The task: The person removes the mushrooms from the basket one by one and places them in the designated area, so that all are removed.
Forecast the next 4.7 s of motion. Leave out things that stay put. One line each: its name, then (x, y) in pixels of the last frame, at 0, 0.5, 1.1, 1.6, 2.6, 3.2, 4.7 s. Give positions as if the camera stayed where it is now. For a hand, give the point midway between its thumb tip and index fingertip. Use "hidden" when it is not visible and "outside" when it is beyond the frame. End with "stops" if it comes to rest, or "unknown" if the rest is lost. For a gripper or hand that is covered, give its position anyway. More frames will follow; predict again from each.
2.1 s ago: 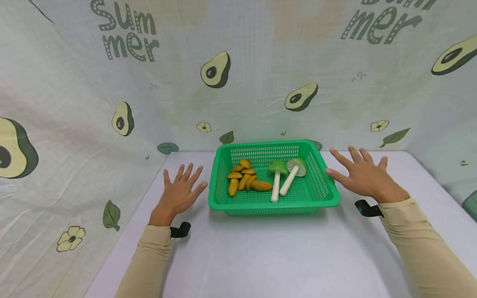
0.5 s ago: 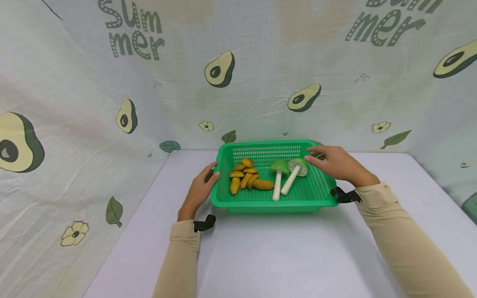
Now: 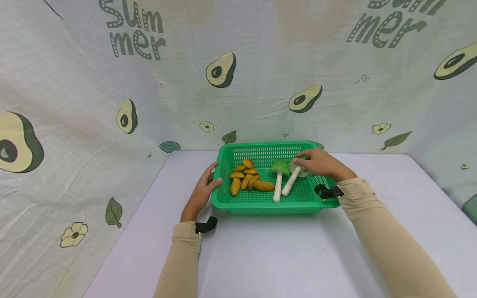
green-capped mushroom with white stem: (294, 175) (294, 175) (293, 175) (294, 176) (300, 171) (305, 169) (347, 155)
right hand: (297, 161) (294, 165) (292, 170) (293, 171) (299, 165) (306, 163) (354, 149)

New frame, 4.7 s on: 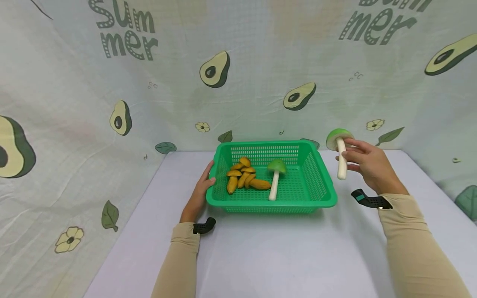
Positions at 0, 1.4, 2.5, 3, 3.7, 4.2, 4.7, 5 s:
green-capped mushroom with white stem: (341, 151) (347, 169) stops
right hand: (348, 146) (353, 164) (350, 164) (350, 164) (351, 164) (356, 164) (359, 151) (344, 141)

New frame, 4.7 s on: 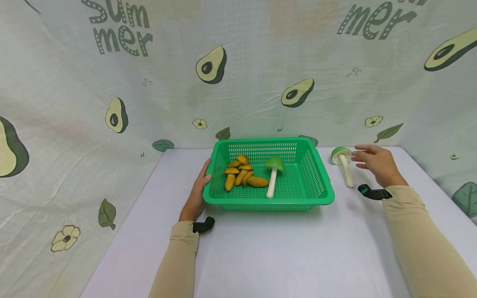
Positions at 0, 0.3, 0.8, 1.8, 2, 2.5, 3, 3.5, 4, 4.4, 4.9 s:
green-capped mushroom with white stem: (274, 175) (274, 175) (274, 175) (274, 175) (274, 175) (271, 175) (274, 173) (277, 164) (278, 159) stops
right hand: (358, 148) (343, 138) (311, 135) (280, 154) (276, 156) (273, 162) (273, 160) (276, 148) (279, 143) stops

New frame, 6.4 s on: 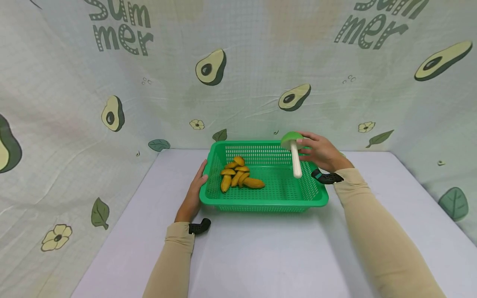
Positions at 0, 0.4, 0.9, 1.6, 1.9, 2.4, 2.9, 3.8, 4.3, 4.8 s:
green-capped mushroom with white stem: (294, 152) (303, 150) (315, 152) (323, 157) (331, 159) (341, 166) (352, 168) (362, 169) stops
right hand: (300, 136) (311, 135) (323, 137) (330, 142) (336, 144) (344, 151) (356, 153) (365, 155) stops

